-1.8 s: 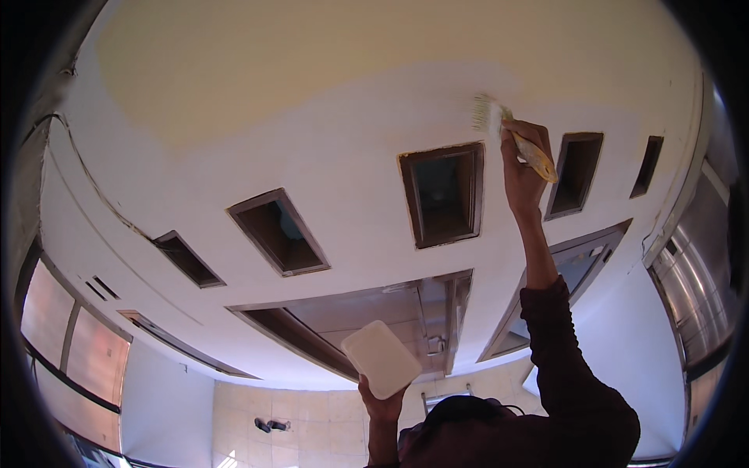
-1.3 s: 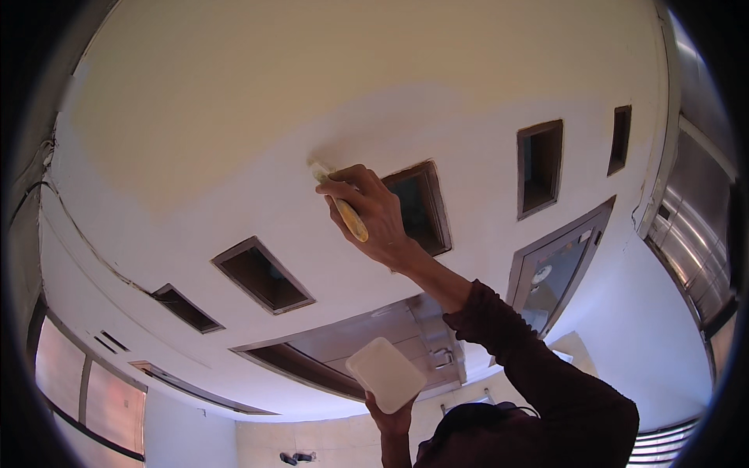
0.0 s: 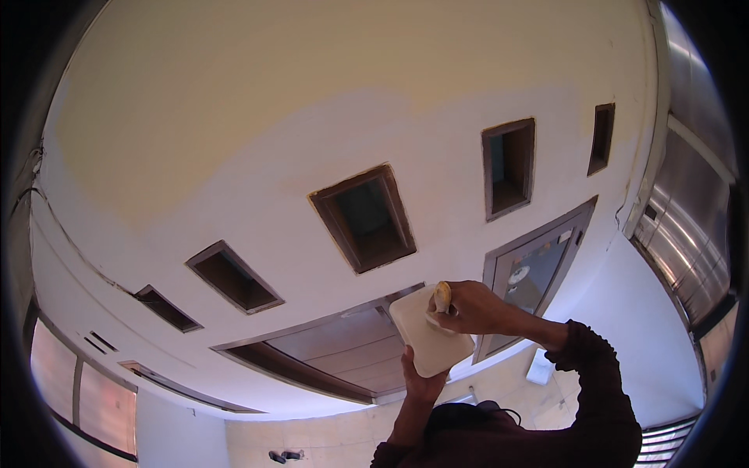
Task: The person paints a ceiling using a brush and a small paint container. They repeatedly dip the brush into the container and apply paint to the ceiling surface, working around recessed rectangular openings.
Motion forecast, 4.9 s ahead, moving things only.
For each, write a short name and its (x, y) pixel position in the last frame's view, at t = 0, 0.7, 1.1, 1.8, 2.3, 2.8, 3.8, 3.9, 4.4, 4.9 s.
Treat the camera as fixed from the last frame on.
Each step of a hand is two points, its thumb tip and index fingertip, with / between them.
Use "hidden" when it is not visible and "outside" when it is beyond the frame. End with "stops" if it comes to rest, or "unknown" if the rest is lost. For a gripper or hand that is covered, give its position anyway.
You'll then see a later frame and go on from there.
paintbrush with yellow handle: (441, 300) (457, 274) (470, 116) (454, 96) (456, 108) (512, 107) (468, 120) (412, 136) (434, 125) (567, 99)
white rectangular paint container: (429, 332) (406, 318) (386, 333) (373, 360) (373, 361) (381, 360) (377, 360) (376, 361) (374, 363) (389, 356)
left hand: (403, 346)/(426, 326) (370, 336)/(404, 311) (354, 353)/(382, 325) (346, 377)/(368, 354) (347, 378)/(367, 354) (357, 376)/(376, 353) (354, 373)/(373, 354) (349, 376)/(370, 356) (349, 380)/(368, 356) (363, 372)/(383, 349)
right hand: (438, 317)/(436, 306) (465, 268)/(455, 267) (473, 115)/(467, 107) (444, 96)/(447, 83) (447, 107)/(447, 95) (505, 109)/(505, 97) (462, 120)/(461, 105) (408, 137)/(404, 121) (421, 125)/(421, 114) (562, 99)/(563, 89)

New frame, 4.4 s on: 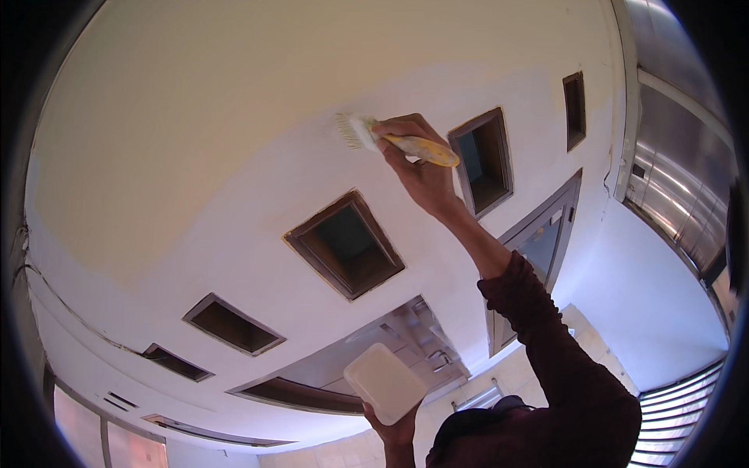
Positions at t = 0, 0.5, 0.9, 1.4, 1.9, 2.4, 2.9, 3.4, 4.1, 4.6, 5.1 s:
paintbrush with yellow handle: (396, 140) (535, 79) (458, 127) (545, 74) (532, 81) (497, 70) (495, 67) (534, 73) (517, 97) (533, 78) (564, 66)
white rectangular paint container: (385, 384) (398, 374) (399, 373) (404, 373) (401, 376) (402, 374) (404, 374) (404, 375) (399, 377) (403, 376) (407, 373)
left hand: (363, 405)/(378, 377) (375, 395)/(391, 368) (376, 393)/(392, 367) (380, 391)/(396, 368) (378, 394)/(395, 370) (382, 392)/(396, 369) (415, 389)/(400, 371) (386, 390)/(401, 371) (379, 395)/(394, 371) (381, 393)/(395, 370) (384, 391)/(399, 368)
right hand: (382, 143)/(379, 131) (529, 80)/(529, 70) (448, 129)/(444, 119) (541, 76)/(541, 65) (528, 82)/(527, 73) (494, 74)/(490, 64) (490, 68)/(488, 59) (526, 71)/(528, 63) (511, 97)/(511, 88) (528, 79)/(529, 70) (561, 66)/(560, 59)

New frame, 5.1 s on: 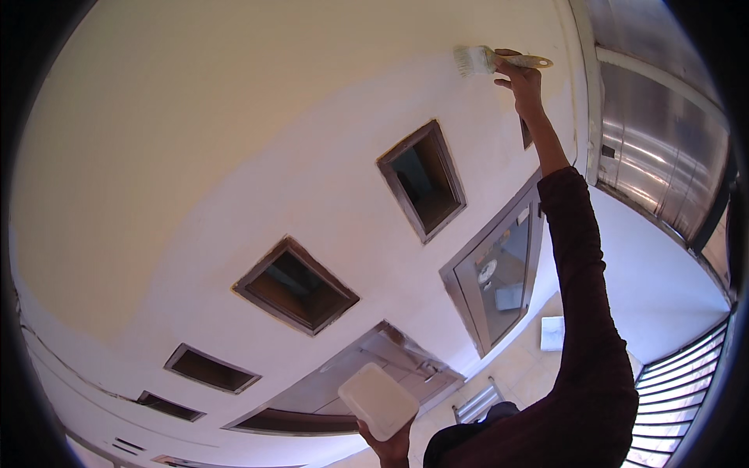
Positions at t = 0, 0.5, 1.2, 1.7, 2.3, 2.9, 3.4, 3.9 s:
paintbrush with yellow handle: (501, 60) (451, 87) (513, 70) (322, 205) (387, 121) (180, 333) (410, 124) (504, 327)
white rectangular paint container: (378, 401) (382, 398) (379, 401) (376, 408) (369, 415) (359, 427) (363, 422) (387, 398)
left hand: (357, 421)/(370, 396) (359, 418)/(374, 394) (361, 418)/(372, 397) (354, 430)/(371, 404) (350, 438)/(367, 413) (342, 450)/(355, 423) (345, 444)/(360, 417) (364, 422)/(382, 397)
right hand: (497, 60)/(496, 52) (444, 89)/(441, 78) (506, 70)/(508, 64) (316, 209)/(306, 199) (379, 125)/(381, 115) (184, 334)/(171, 332) (399, 124)/(401, 116) (517, 316)/(504, 321)

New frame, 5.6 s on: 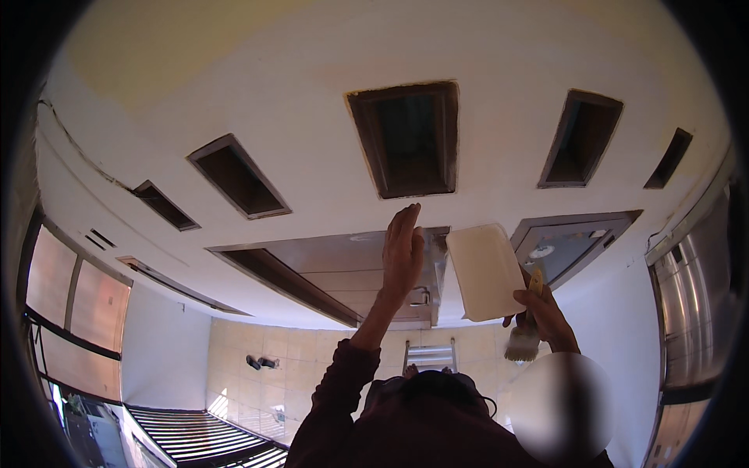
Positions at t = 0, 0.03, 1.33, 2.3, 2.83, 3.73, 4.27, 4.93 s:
paintbrush with yellow handle: (529, 315) (530, 317) (533, 346) (519, 348) (522, 345) (547, 348) (569, 343) (564, 343)
white rectangular paint container: (486, 273) (488, 274) (518, 291) (507, 290) (509, 290) (524, 296) (530, 289) (521, 279)
left hand: (422, 233)/(417, 209) (421, 227)/(420, 203) (422, 197)/(426, 189) (419, 198)/(426, 187) (414, 199)/(421, 188) (414, 198)/(416, 189) (412, 204)/(414, 194) (418, 204)/(420, 194)
right hand: (517, 296)/(510, 269) (518, 297)/(511, 271) (535, 323)/(535, 295) (523, 322)/(527, 295) (526, 322)/(530, 296) (546, 327)/(544, 300) (560, 322)/(555, 294) (556, 312)/(547, 294)

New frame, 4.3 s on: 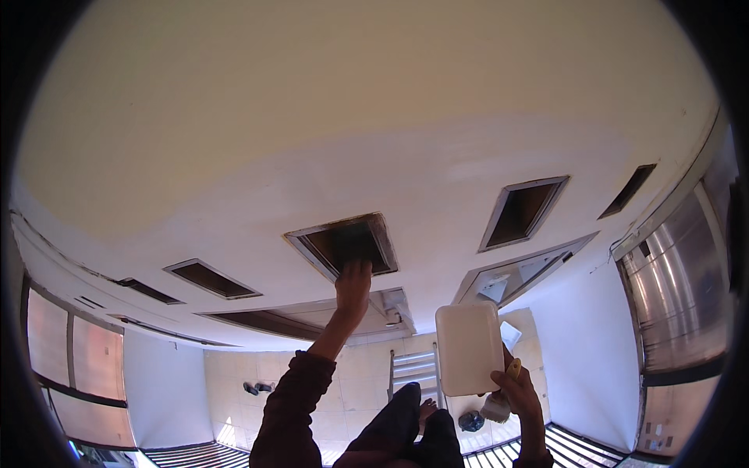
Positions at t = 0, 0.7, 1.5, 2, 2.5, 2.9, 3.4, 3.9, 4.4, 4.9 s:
paintbrush with yellow handle: (504, 391) (491, 400) (472, 403) (476, 433) (464, 441) (456, 443) (504, 412) (525, 384) (376, 383) (434, 359)
white rectangular paint container: (470, 349) (456, 351) (431, 342) (434, 374) (418, 381) (397, 390) (378, 383) (366, 384) (368, 391) (361, 386)
left hand: (365, 275)/(366, 267) (371, 273)/(371, 265) (376, 273)/(376, 261) (374, 281)/(377, 262) (364, 375)/(419, 362) (342, 387)/(408, 370) (332, 380)/(377, 361) (323, 378)/(364, 362) (322, 385)/(369, 363) (314, 382)/(357, 362)
right hand: (494, 378)/(496, 347) (482, 381)/(481, 358) (457, 383)/(466, 341) (462, 413)/(472, 367) (448, 426)/(454, 379) (433, 426)/(437, 379) (543, 381)/(508, 381) (547, 391)/(535, 369) (368, 396)/(378, 373) (443, 354)/(436, 345)

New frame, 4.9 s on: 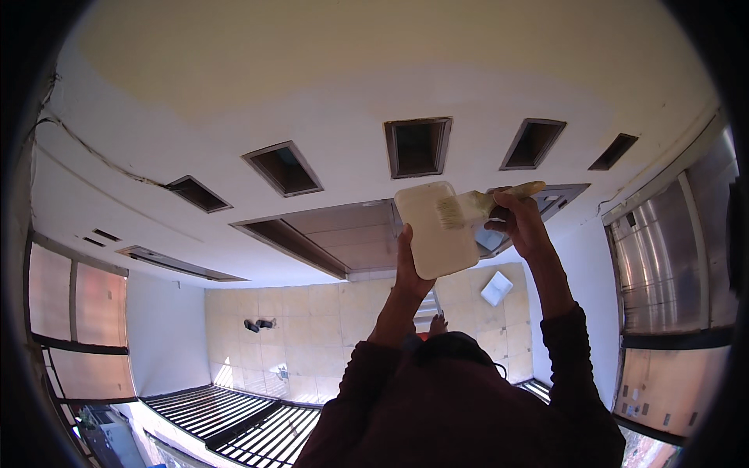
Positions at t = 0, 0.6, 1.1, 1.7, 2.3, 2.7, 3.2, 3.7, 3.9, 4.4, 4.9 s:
paintbrush with yellow handle: (490, 201) (509, 134) hidden hidden hidden hidden hidden hidden hidden hidden hidden
white rectangular paint container: (437, 229) (413, 235) (397, 256) (396, 258) (395, 259) (392, 262) (380, 266) stops
left hand: (404, 224)/(432, 213) (380, 235)/(407, 221) (366, 261)/(388, 245) (366, 263)/(389, 246) (364, 262)/(389, 246) (363, 267)/(385, 250) (350, 273)/(374, 254) stops
right hand: (498, 194)/(490, 194) (527, 140)/(514, 125) unknown

